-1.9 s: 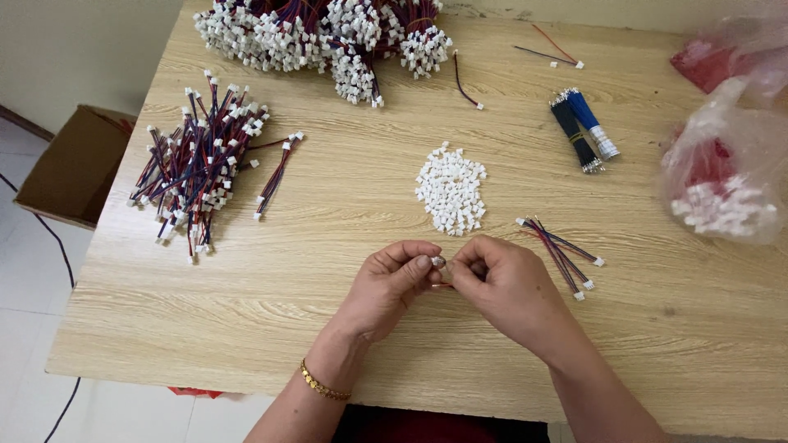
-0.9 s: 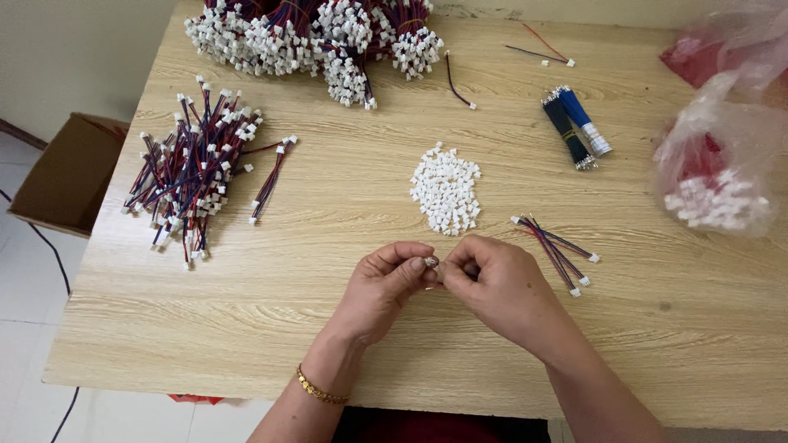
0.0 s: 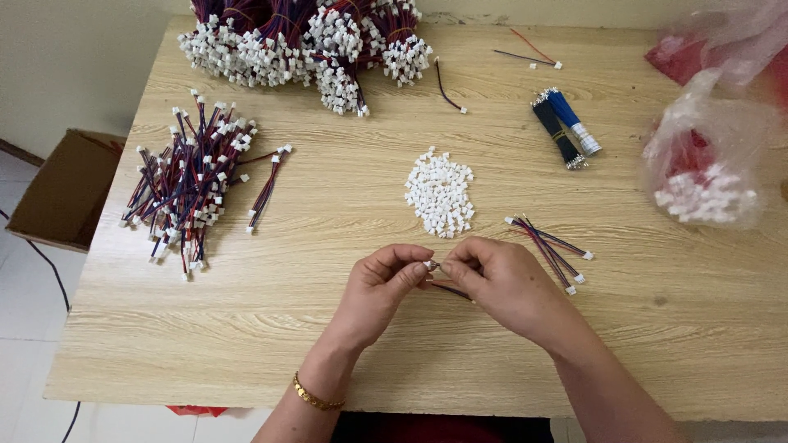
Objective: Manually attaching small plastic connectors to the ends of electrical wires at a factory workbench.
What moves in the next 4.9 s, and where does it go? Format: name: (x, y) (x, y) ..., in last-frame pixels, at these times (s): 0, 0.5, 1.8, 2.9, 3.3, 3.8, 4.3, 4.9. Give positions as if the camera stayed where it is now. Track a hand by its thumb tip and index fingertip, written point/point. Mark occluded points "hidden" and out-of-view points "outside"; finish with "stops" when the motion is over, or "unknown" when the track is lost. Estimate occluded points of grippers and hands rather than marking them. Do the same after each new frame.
short three-wire cable with white connectors: (446, 268) (443, 268) (439, 262) (433, 257) (440, 252) (445, 283) stops
short three-wire cable with white connectors: (549, 236) (549, 236) (549, 236) (549, 236) (543, 229) (559, 230) (532, 216) (464, 242)
left hand: (423, 265)/(428, 254) (427, 266)/(433, 257) (411, 257)/(420, 250) (415, 260)/(420, 252) (395, 255)/(400, 249) (403, 268)/(406, 263) (419, 245)/(408, 203) (411, 244)/(420, 229)
right hand: (449, 267)/(448, 271) (445, 270)/(447, 272) (431, 268)/(431, 266) (430, 261)/(434, 263) (542, 258)/(544, 243) (593, 243)/(596, 226) (578, 232)/(583, 224) (520, 250)/(527, 250)

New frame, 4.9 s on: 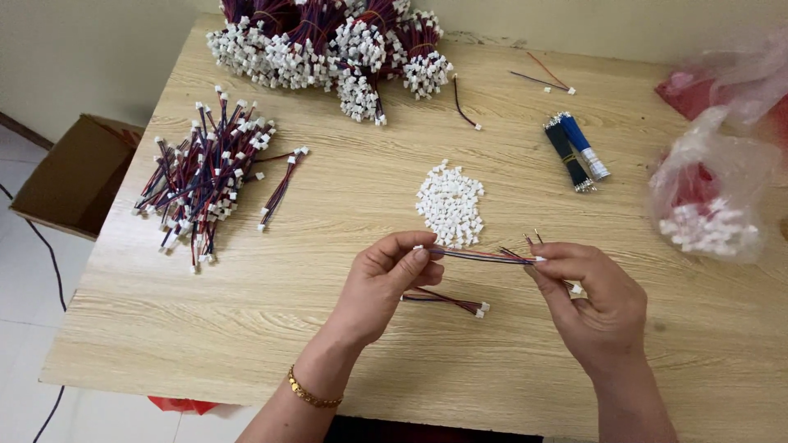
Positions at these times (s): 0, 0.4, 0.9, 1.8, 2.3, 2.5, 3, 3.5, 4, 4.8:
short three-wire cable with white connectors: (480, 256) (479, 257) (479, 256) (458, 272) (461, 267) (464, 266) (479, 262) (483, 258) (525, 229) (600, 216)
short three-wire cable with white connectors: (532, 266) (532, 266) (532, 266) (532, 266) (532, 266) (532, 266) (532, 266) (532, 266) (532, 266) (574, 248)
left hand: (424, 255)/(433, 240) (422, 256)/(430, 243) (440, 261)/(440, 247) (424, 262)/(434, 251) (429, 266)/(438, 250) (429, 262)/(437, 248) (428, 259)/(438, 246) (418, 250)/(429, 238) (471, 212)/(476, 201) (496, 244)/(512, 207)
right hand: (532, 268)/(539, 269) (532, 268)/(542, 267) (459, 271)/(459, 263) (448, 288)/(450, 286) (458, 276)/(460, 276) (456, 280)/(459, 278) (497, 279)/(492, 275) (710, 298)/(712, 288) (606, 287)/(609, 267) (602, 280)/(599, 266)

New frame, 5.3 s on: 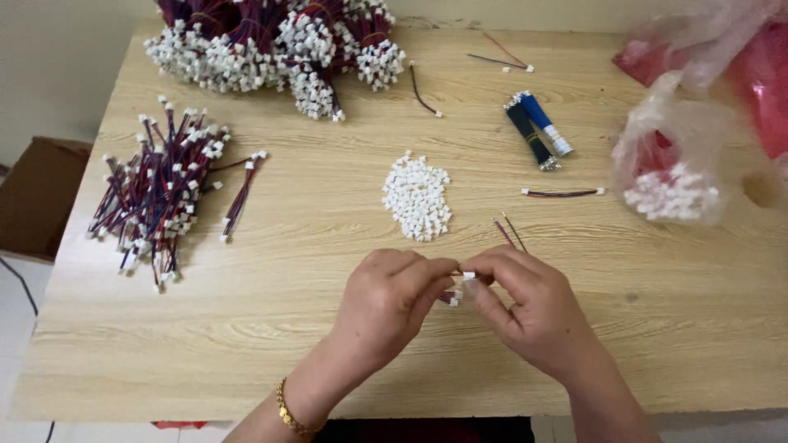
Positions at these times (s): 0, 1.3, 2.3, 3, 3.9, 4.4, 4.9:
short three-wire cable with white connectors: (453, 273) (414, 278) (414, 277) (459, 253) (389, 275) (386, 275) (394, 269)
left hand: (451, 276)/(452, 265) (416, 275)/(413, 275) (411, 286)/(410, 282) (411, 240)/(411, 236) (381, 257)/(390, 248) (380, 259)/(392, 251) (387, 260)/(396, 250)
right hand: (465, 287)/(462, 275) (430, 279)/(424, 276) (423, 286)/(421, 289) (453, 273)/(450, 272) (409, 274)/(412, 278) (404, 275)/(407, 280) (407, 271)/(413, 275)

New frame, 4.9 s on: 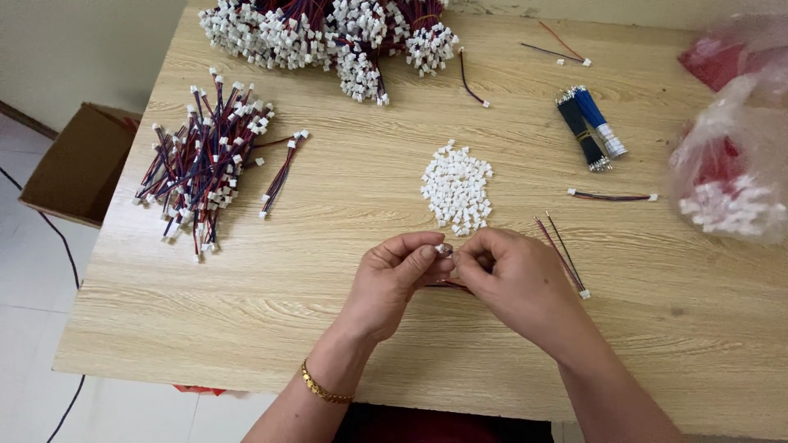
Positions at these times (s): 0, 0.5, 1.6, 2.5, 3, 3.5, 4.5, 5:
short three-wire cable with white connectors: (564, 255) (564, 255) (564, 255) (564, 255) (564, 255) (564, 255) (564, 255) (533, 231)
left hand: (431, 248)/(440, 239) (432, 250)/(443, 241) (438, 252)/(446, 242) (433, 241)/(441, 235) (429, 240)/(438, 234) (429, 240)/(437, 235) (432, 260)/(437, 253) (462, 266)/(462, 238)
right hand: (455, 260)/(460, 265) (459, 262)/(466, 269) (459, 259)/(460, 263) (456, 259)/(447, 253) (456, 256)/(456, 255) (455, 251)/(460, 256) (547, 273)/(559, 259) (565, 270)/(571, 264)

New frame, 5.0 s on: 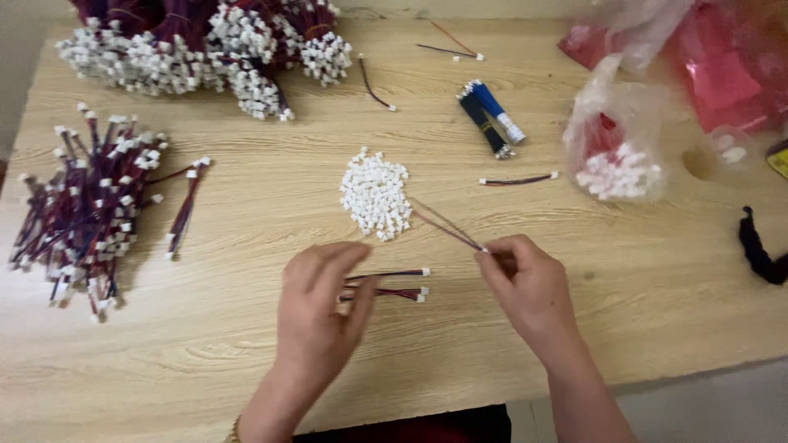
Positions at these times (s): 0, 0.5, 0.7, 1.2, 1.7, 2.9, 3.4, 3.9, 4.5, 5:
short three-wire cable with white connectors: (448, 226) (373, 271) (361, 281) (380, 263) (355, 281) (367, 264) stops
left hand: (373, 278)/(367, 250) (394, 277)/(393, 250) (386, 275)/(392, 274) (339, 274)/(342, 285) (361, 275)/(364, 274) (371, 263)/(372, 260) (365, 263)/(365, 264) (366, 263)/(367, 258) (363, 261)/(366, 257) (355, 255)/(359, 258)
right hand: (480, 259)/(485, 253) (403, 269)/(396, 259) (401, 275)/(395, 270) (426, 268)/(422, 232) (372, 274)/(374, 276) (382, 265)/(379, 275) (377, 269)/(371, 273) (376, 263)/(373, 268) (378, 264)/(376, 272) (379, 262)/(373, 261)

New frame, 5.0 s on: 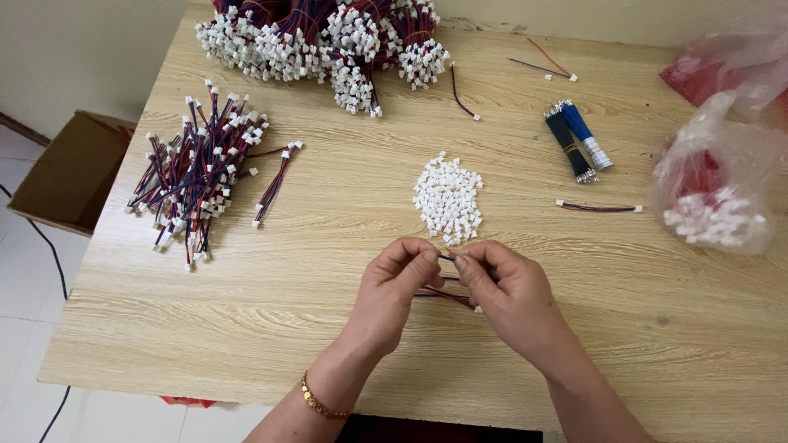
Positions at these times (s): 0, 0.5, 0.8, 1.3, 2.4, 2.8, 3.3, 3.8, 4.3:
short three-wire cable with white connectors: (451, 258) (435, 282) (474, 268) (484, 263) (447, 273) (449, 273) (451, 273) (451, 265) (453, 264)
small white plastic connector: hidden hidden (436, 231) hidden (427, 265) (428, 265) stops
left hand: (434, 252)/(436, 255) (422, 275)/(423, 279) (433, 240)/(434, 227) (436, 234)/(430, 230) (420, 260)/(429, 253) (420, 263)/(430, 255) (430, 264)/(438, 255) (433, 264)/(440, 256) (426, 254)/(433, 242)
right hand: (459, 262)/(451, 260) (442, 283)/(442, 289) (470, 268)/(468, 274) (481, 264)/(478, 269) (444, 275)/(444, 281) (448, 274)/(450, 282) (450, 271)/(452, 278) (450, 263)/(449, 266) (436, 271)/(432, 257)

